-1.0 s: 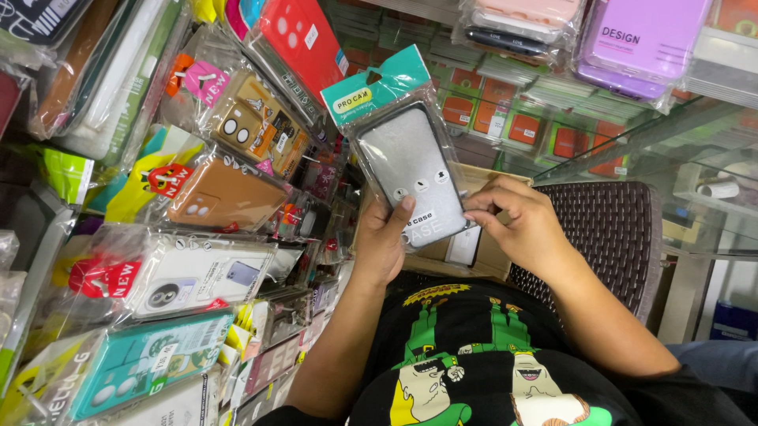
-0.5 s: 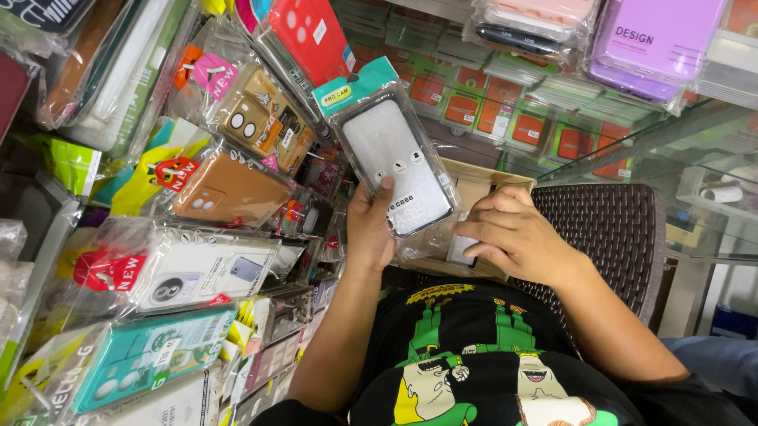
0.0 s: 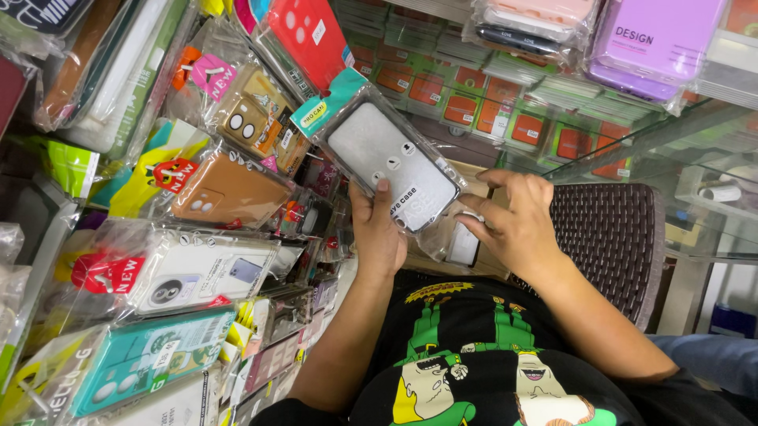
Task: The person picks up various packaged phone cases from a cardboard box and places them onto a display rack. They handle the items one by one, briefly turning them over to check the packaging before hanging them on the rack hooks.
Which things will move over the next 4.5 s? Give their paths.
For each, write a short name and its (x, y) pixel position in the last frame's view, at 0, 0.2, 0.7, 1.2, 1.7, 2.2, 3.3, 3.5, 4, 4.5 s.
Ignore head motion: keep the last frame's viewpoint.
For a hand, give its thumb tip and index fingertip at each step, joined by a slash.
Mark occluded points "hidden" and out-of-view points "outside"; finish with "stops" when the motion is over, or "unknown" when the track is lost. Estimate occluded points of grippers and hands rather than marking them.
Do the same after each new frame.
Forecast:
black phone case: (392, 166) (398, 166) (403, 172) (399, 175) (424, 187) (424, 216) (445, 195) (442, 202) (438, 205) (385, 194)
clear plastic bag with teal header: (381, 156) (387, 158) (392, 165) (388, 169) (410, 177) (396, 177) (436, 170) (434, 179) (431, 180) (370, 185)
white foam insert: (392, 166) (398, 166) (403, 172) (399, 175) (424, 187) (425, 216) (445, 197) (442, 206) (444, 226) (464, 206)
left hand: (384, 182)/(374, 160) (390, 181)/(381, 161) (403, 185)/(390, 166) (404, 190)/(390, 174) (398, 185)/(409, 177) (367, 167)/(381, 158) (424, 196)/(428, 175) (422, 199)/(429, 181) (412, 201)/(418, 185) (366, 195)/(373, 188)
right hand: (460, 222)/(465, 201) (464, 214)/(471, 197) (468, 206)/(474, 184) (469, 207)/(466, 186) (465, 224)/(449, 210) (469, 263)/(455, 252) (448, 204)/(452, 154) (443, 205)/(454, 156) (459, 211)/(472, 203) (486, 203)/(494, 192)

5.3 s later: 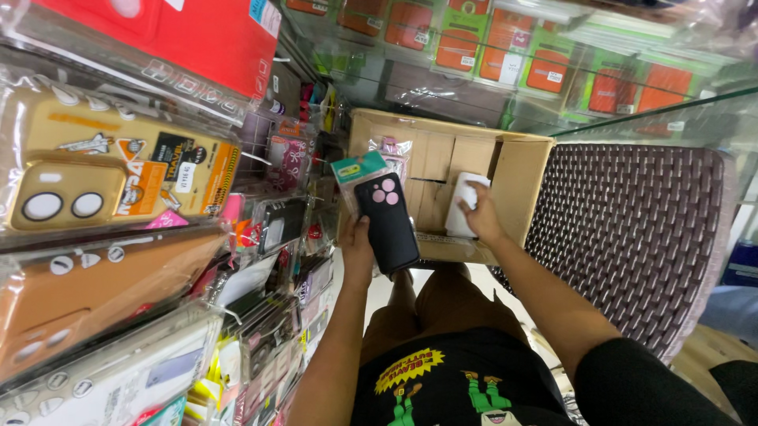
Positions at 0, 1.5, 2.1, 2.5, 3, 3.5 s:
clear plastic bag with teal header: (375, 207) (396, 208) hidden hidden hidden hidden
white foam insert: (467, 205) (503, 261) stops
packaged black case with pink tag: hidden hidden hidden hidden (524, 124) (422, 168)
left hand: (364, 218)/(362, 208) (411, 250)/(409, 245) (726, 68)/outside unknown
right hand: (457, 201)/(465, 185) (457, 214)/(454, 200) unknown

